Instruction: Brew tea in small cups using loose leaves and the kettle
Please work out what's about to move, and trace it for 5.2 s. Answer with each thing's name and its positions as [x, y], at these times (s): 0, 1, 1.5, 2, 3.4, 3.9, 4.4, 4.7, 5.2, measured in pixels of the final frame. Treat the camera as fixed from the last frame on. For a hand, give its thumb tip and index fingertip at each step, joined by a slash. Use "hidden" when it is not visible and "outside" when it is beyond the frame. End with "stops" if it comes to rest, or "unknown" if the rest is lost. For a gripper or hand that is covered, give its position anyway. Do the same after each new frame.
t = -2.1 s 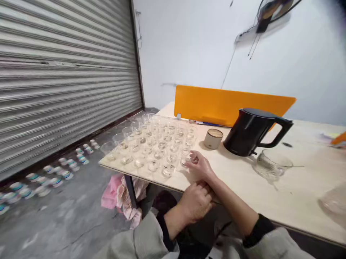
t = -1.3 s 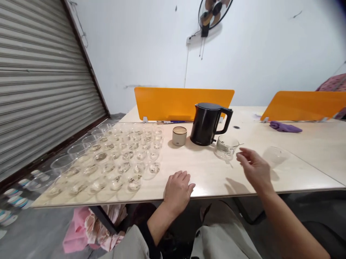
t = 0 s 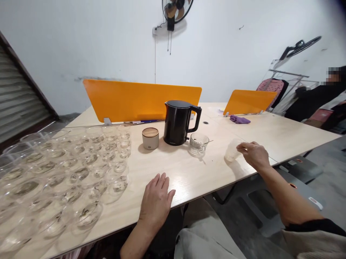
clear plastic cup: [235, 148] [159, 157] [154, 156] stops
beige ceramic tea canister: [151, 140] [151, 140] [151, 140] [151, 140] [151, 140] [151, 140] [152, 136] [166, 130] [163, 177]
round wooden lid: [150, 132] [150, 132] [150, 132] [150, 132] [150, 132] [150, 132] [151, 128] [167, 121] [167, 167]
left hand: [170, 189]/[170, 179] [161, 190]/[162, 180] [163, 189]/[162, 179] [164, 189]/[162, 178] [166, 189]/[163, 178] [166, 190]/[163, 178] [166, 189]/[163, 177] [165, 189]/[162, 175] [174, 186]/[149, 163]
right hand: [236, 148]/[237, 146] [164, 155]/[163, 159] [157, 156]/[152, 158] [163, 135]/[163, 129] [163, 124]/[162, 128] [155, 130]/[158, 124] [148, 133]/[154, 121] [163, 129]/[172, 111] [164, 179]/[167, 152]

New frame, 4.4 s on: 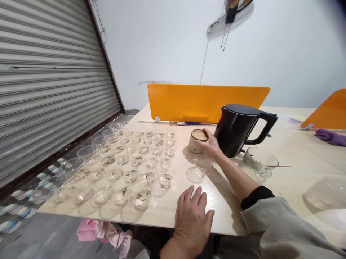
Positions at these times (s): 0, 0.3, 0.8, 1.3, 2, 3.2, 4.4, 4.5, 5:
beige ceramic tea canister: [197, 142] [220, 142] [211, 197] [209, 197] [214, 198] stops
round wooden lid: [199, 135] [225, 132] [221, 190] [217, 194] [255, 192] [254, 202] stops
long gold spoon: [276, 166] [276, 166] [276, 166] [276, 166] [276, 166] [273, 167] [262, 192] [238, 198] [230, 202]
left hand: [210, 210]/[207, 194] [210, 210]/[207, 191] [225, 214]/[196, 174] [226, 211]/[202, 176] [224, 215]/[203, 179] stops
right hand: [194, 140]/[201, 127] [217, 140]/[231, 120] [213, 200]/[219, 169] [205, 204]/[211, 168] [239, 191]/[244, 173] [276, 166]/[279, 162] [284, 202]/[275, 195] [262, 215]/[253, 208] [241, 206]/[233, 205]

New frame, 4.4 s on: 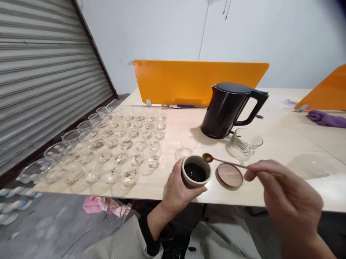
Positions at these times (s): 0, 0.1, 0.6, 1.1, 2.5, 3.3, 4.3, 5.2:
round wooden lid: [230, 175] [230, 175] [230, 175] [230, 175] [230, 175] [230, 175] [230, 175] [195, 169]
long gold spoon: [235, 165] [213, 172] [206, 175] [219, 161] [200, 143] [210, 140] [259, 145] [259, 145]
right hand: [254, 174]/[247, 168] [233, 185]/[225, 180] [217, 179]/[209, 178] [237, 156]/[233, 156] [207, 144]/[202, 144] [223, 142]/[218, 140] [268, 157]/[280, 147] [188, 178]/[190, 152]

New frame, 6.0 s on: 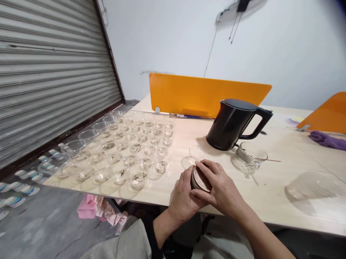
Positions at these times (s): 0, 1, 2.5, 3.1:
beige ceramic tea canister: [198, 181] [193, 135] stops
round wooden lid: [202, 178] [193, 125] [196, 129] [196, 129]
black electric kettle: [230, 124] [230, 124] [229, 127] [250, 106]
left hand: [212, 196]/[195, 166] [212, 198]/[200, 172] [204, 192]/[202, 176] [205, 190]/[202, 175]
right hand: [195, 190]/[195, 161] [189, 132]/[189, 122] [258, 112]/[260, 110] [286, 100]/[294, 99]

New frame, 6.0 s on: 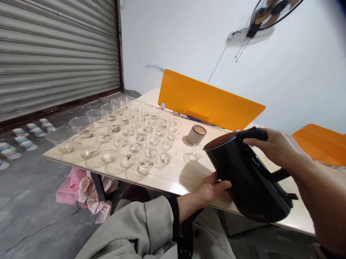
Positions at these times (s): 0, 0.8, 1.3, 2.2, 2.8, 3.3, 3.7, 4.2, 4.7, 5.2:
black electric kettle: [246, 175] [245, 176] [249, 174] [242, 120] [230, 133] stops
left hand: [234, 182]/[232, 172] [233, 182]/[231, 174] [233, 186]/[227, 168] [226, 186]/[219, 171] [227, 190]/[220, 174] [225, 191]/[219, 174] [199, 173]/[193, 156] [198, 178]/[186, 159] [199, 178]/[184, 158] [201, 177]/[184, 156]
right hand: [242, 138]/[249, 139] [237, 137]/[246, 139] [275, 145]/[286, 155] [272, 116]/[276, 117] [251, 127]/[255, 128] unknown

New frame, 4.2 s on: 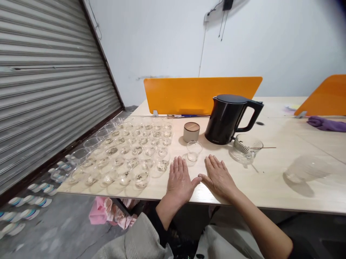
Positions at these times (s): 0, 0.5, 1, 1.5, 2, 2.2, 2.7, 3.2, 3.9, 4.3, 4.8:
left hand: [200, 176]/[184, 159] [201, 176]/[183, 159] [202, 175]/[182, 157] [203, 176]/[188, 157] [203, 176]/[188, 157] [203, 176]/[187, 157] [202, 175]/[186, 158] [193, 169]/[184, 157] [189, 168]/[182, 157] unknown
right hand: [199, 173]/[205, 159] [198, 173]/[205, 158] [198, 171]/[205, 157] [199, 170]/[205, 157] [199, 170]/[205, 157] [199, 170]/[206, 157] [199, 170]/[205, 157] [199, 170]/[207, 157] [210, 167]/[212, 157] stops

